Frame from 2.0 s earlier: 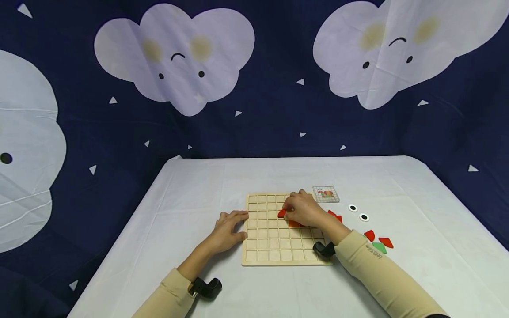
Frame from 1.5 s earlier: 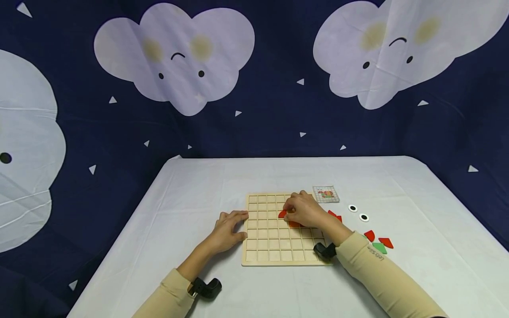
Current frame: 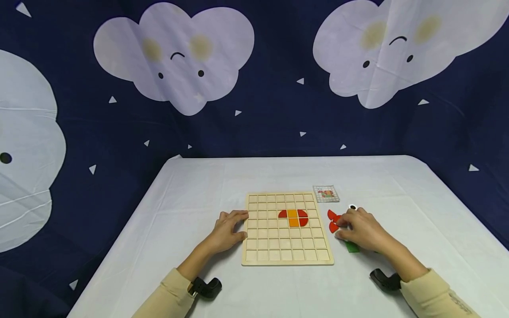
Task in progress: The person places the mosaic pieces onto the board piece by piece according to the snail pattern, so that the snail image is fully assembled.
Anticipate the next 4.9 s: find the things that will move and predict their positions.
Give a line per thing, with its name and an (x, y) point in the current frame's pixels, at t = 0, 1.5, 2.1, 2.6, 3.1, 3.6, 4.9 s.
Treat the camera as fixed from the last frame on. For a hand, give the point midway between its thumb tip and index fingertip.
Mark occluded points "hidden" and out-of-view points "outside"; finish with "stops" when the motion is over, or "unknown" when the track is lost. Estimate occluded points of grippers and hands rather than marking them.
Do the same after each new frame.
red quarter-circle tile: (333, 227) (298, 218) (283, 220) stops
right hand: (339, 232) (302, 220) (286, 223) (286, 224) (286, 223) (313, 216) (350, 248)

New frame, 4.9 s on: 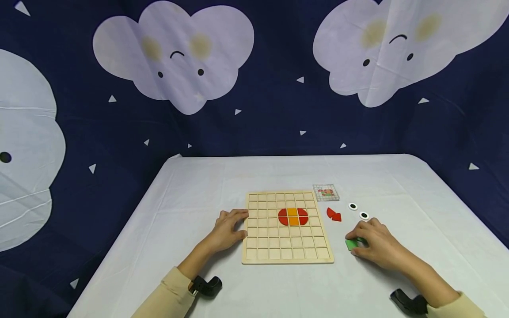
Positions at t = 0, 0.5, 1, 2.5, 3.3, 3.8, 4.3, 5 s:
green square tile: (351, 244) (345, 240) (313, 230) (294, 230) stops
right hand: (350, 247) (345, 242) (312, 232) (294, 233) (334, 218) (341, 218) (343, 225) (348, 224)

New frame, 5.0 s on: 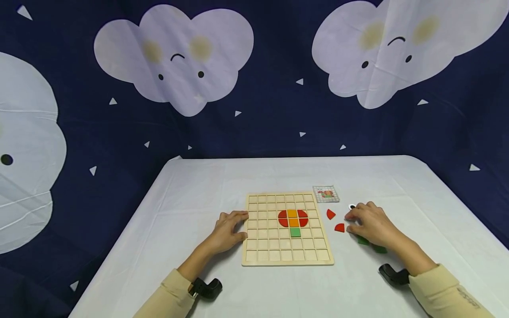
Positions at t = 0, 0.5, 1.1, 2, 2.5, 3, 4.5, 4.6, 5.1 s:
red quarter-circle tile: (340, 228) (335, 226) (329, 224) (306, 230) stops
green square tile: (363, 240) (363, 240) (363, 240) (363, 240) (363, 240) hidden (338, 230) (328, 229) (294, 228)
right hand: (348, 225) (335, 228) (327, 227) (305, 233) (310, 232) (347, 231) (339, 233) (330, 231) (294, 231)

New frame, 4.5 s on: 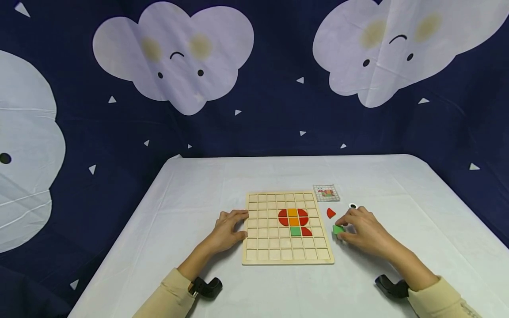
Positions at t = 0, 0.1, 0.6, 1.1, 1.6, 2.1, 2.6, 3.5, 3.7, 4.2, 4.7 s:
green square tile: (338, 230) (328, 229) (294, 227) (284, 229) stops
red quarter-circle tile: (331, 213) (331, 213) (331, 213) (331, 213) (331, 213) (331, 213) (331, 213) (330, 213) (329, 213) (330, 213) (318, 215)
right hand: (339, 232) (330, 231) (294, 230) (284, 233) (283, 233) (285, 233) (314, 220) (335, 216) (332, 216) (334, 214) (322, 216)

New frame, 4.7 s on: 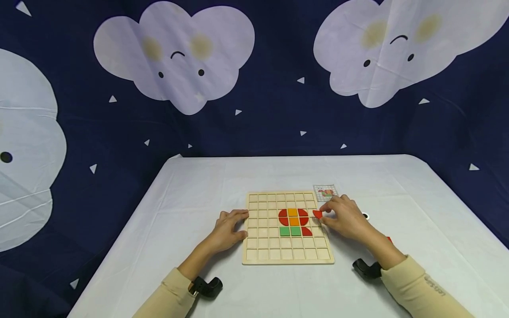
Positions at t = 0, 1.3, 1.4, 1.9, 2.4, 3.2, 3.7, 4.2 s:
red quarter-circle tile: (318, 215) (273, 230) stops
right hand: (322, 216) (277, 234) (277, 234) (287, 229) (338, 229) (378, 248) (381, 250) (374, 246)

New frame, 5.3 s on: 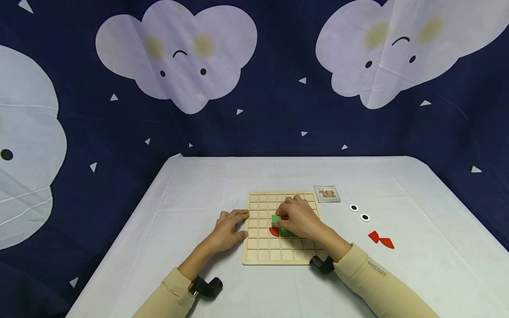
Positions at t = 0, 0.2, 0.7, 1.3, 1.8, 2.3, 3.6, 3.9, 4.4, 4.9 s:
red quarter-circle tile: (374, 236) (374, 236) (374, 236) (374, 236) (374, 236) (374, 236) (364, 233) (334, 223) (286, 212) (273, 210)
right hand: (276, 222) (274, 222) (274, 223) (275, 223) (316, 222) (360, 231) (363, 236) (334, 226) (285, 213) (271, 212)

